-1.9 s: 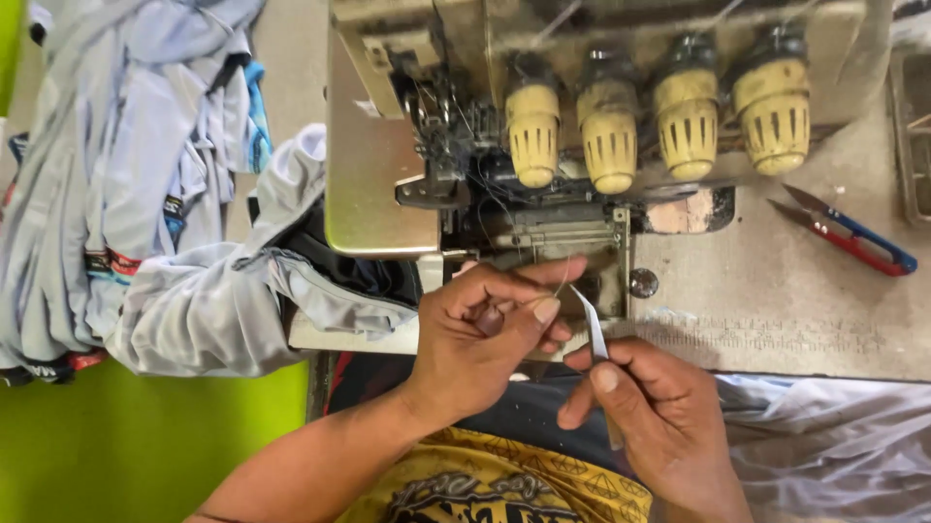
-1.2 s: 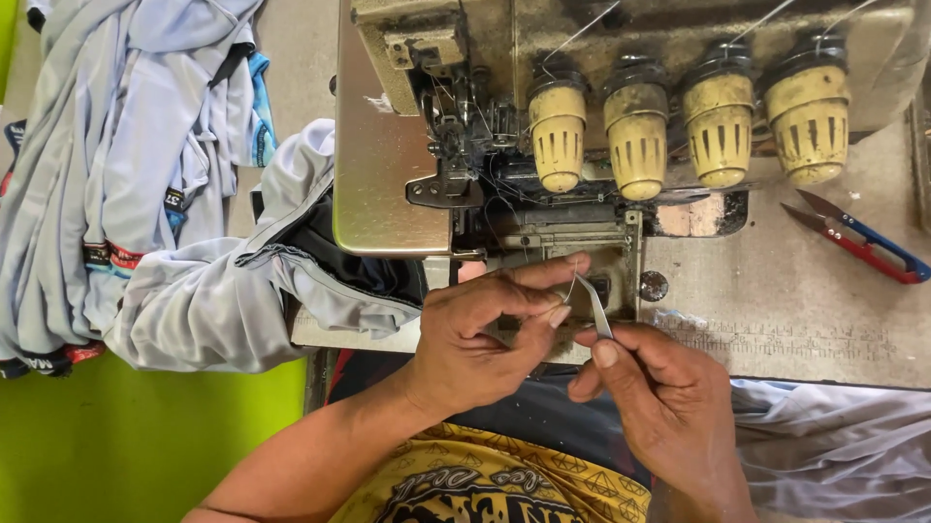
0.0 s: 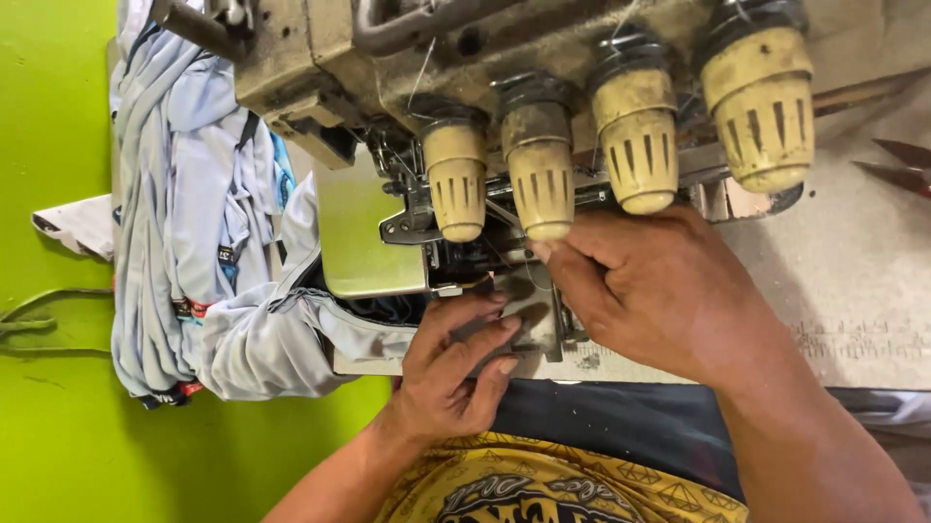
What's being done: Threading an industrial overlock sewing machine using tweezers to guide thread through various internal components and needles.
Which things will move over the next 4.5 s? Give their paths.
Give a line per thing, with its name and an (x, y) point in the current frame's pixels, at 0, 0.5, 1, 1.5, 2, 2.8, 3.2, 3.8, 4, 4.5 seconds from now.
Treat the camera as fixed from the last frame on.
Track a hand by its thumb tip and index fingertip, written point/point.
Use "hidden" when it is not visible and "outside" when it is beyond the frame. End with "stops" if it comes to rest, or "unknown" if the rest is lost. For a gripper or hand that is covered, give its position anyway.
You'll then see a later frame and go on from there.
right hand: (557, 255)/(596, 285) (562, 268)/(568, 266) (571, 261)/(576, 273) (572, 269)/(585, 269) (556, 260)/(569, 266) (569, 262)/(583, 273) (575, 266)/(594, 273) (565, 272)/(586, 277) stops

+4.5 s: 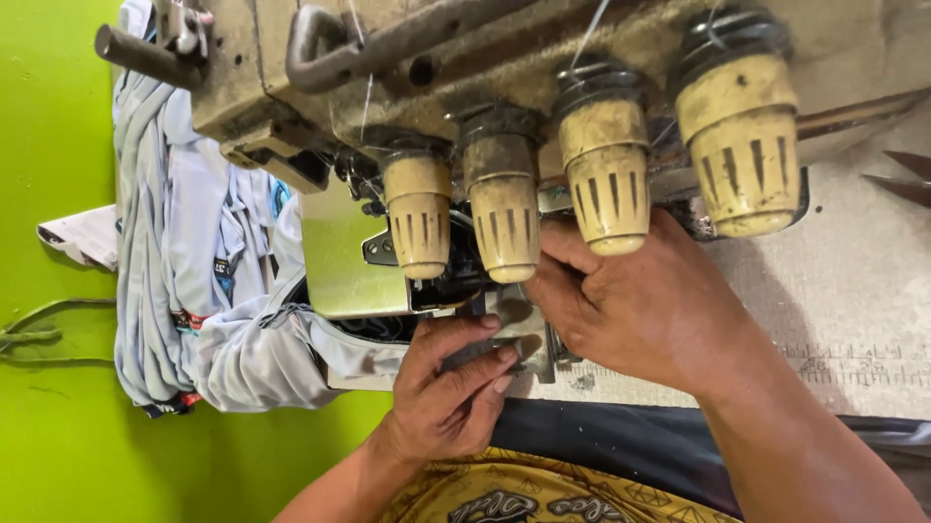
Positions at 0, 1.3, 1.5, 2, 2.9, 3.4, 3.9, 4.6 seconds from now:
metal tweezers: hidden (566, 317) (552, 331) (634, 393) (570, 264) (602, 274) (560, 273) (656, 375)
thin white thread: hidden hidden (494, 354) (498, 342) (518, 324) (513, 325) (510, 325) (502, 332)
left hand: (496, 377)/(507, 352) (455, 383)/(475, 373) (452, 414)/(473, 405) (455, 402)/(491, 373) (498, 389)/(514, 382) (496, 391)/(514, 383) (494, 390)/(512, 383) (477, 391)/(495, 382)
right hand: (561, 287)/(578, 285) (589, 352)/(564, 311) (603, 374)/(555, 303) (611, 422)/(639, 385) (503, 258)/(525, 269) (536, 262)/(562, 252) (502, 252)/(514, 237) (596, 376)/(604, 327)

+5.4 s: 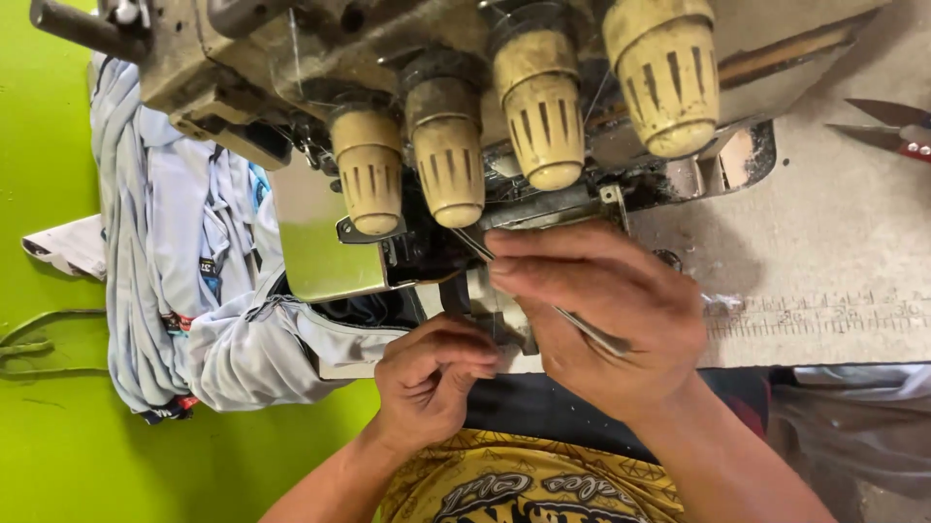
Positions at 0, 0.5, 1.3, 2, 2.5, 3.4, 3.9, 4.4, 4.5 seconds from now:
metal tweezers: (535, 293) (494, 265) (488, 287) (704, 330) (779, 292) (583, 329) (577, 321) (573, 315) (574, 313)
left hand: (481, 361)/(494, 355) (484, 369)/(500, 361) (476, 370)/(499, 363) (466, 364)/(488, 361) (480, 381)/(496, 370) (491, 319)/(512, 299) (495, 320)/(517, 297) stops
right hand: (506, 286)/(507, 271) (474, 274)/(476, 265) (469, 278)/(453, 264) (686, 338)/(677, 292) (780, 357)/(796, 277) (589, 352)/(583, 318) (587, 341)/(578, 310) (586, 329)/(574, 303) (585, 330)/(576, 303)

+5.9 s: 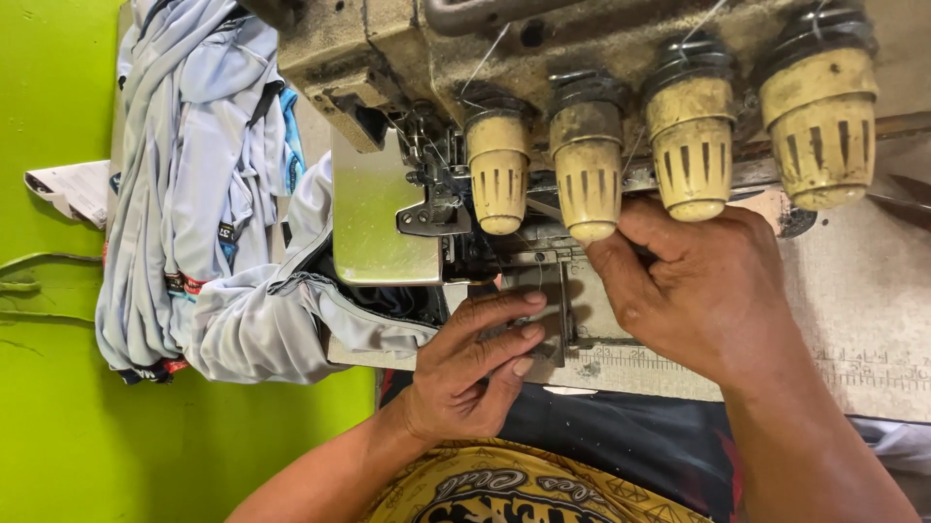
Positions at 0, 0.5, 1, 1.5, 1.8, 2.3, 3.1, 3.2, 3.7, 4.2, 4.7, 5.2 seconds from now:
metal tweezers: (556, 214) (542, 208) (540, 208) (540, 209) (541, 207) (533, 209) (540, 209) (536, 205) (523, 200) (527, 198) stops
right hand: (599, 235)/(645, 280) (594, 236)/(625, 267) (597, 231)/(619, 261) (592, 234)/(624, 268) (590, 237)/(616, 260) (595, 239)/(607, 250) (606, 235)/(584, 215) (605, 240)/(594, 229) (597, 243)/(607, 252) (607, 239)/(617, 250) (619, 232)/(618, 249) (616, 234)/(618, 256)

